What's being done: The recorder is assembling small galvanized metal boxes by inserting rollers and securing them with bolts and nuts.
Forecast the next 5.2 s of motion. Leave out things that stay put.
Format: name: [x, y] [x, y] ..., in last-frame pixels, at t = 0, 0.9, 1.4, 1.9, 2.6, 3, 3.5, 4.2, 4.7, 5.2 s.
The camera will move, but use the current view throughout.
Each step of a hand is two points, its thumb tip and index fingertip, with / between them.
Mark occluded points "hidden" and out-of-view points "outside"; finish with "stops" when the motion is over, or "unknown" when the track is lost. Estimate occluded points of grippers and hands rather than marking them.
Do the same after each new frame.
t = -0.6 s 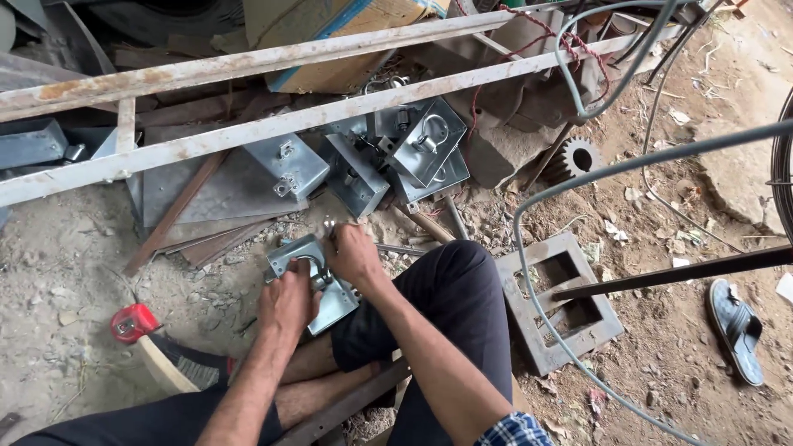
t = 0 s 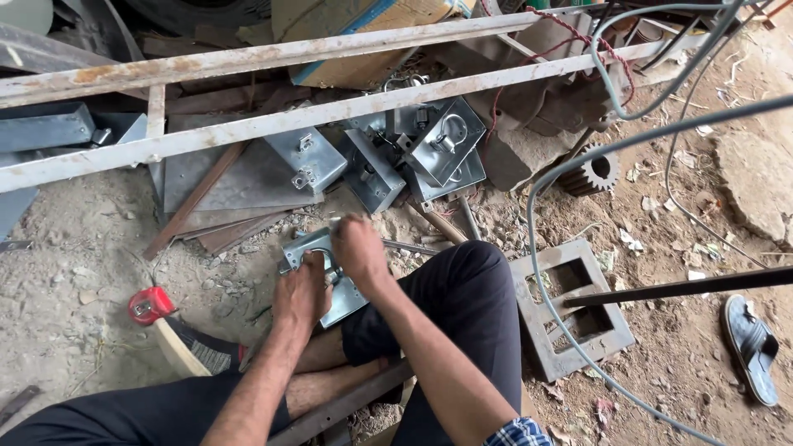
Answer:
left hand: [325, 283]/[308, 263] [317, 280]/[309, 260] [320, 283]/[307, 251] [329, 276]/[313, 265] [336, 283]/[325, 256] [340, 279]/[334, 255] [325, 286]/[318, 267] [339, 270]/[329, 251] stops
right hand: [334, 235]/[340, 244] [326, 233]/[336, 233] [336, 235]/[346, 223] [326, 227]/[334, 212] [322, 242]/[324, 220] [333, 228]/[334, 212] [315, 227]/[320, 208] [340, 214]/[343, 207] [328, 212]/[333, 212] [334, 218]/[340, 215]

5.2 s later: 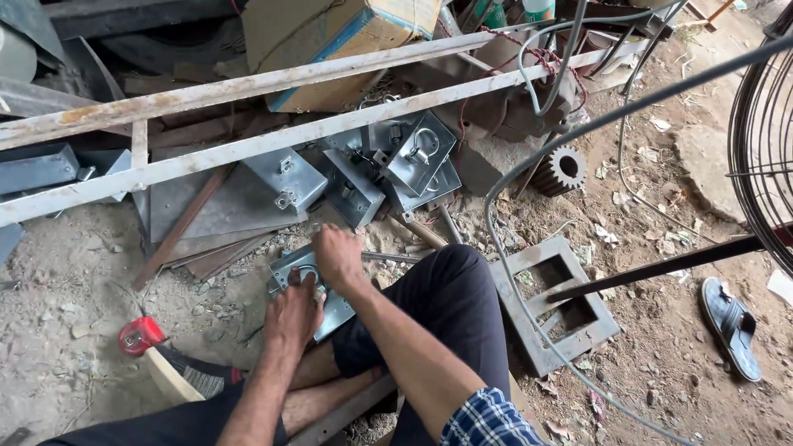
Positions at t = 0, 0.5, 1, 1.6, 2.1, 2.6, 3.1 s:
small metal wrench: hidden hidden [302, 235] [304, 251] [286, 244] [308, 239] [327, 281]
left hand: [320, 295]/[309, 274] [308, 297]/[303, 277] [312, 292]/[303, 278] [306, 294]/[300, 275] [308, 293]/[297, 274] [304, 295]/[295, 272] [300, 291]/[295, 269]
right hand: [314, 239]/[320, 236] [292, 251]/[295, 236] [298, 237]/[300, 223] [293, 242]/[290, 228] [284, 246]/[281, 235] [302, 227]/[302, 217] [333, 281]/[333, 275]

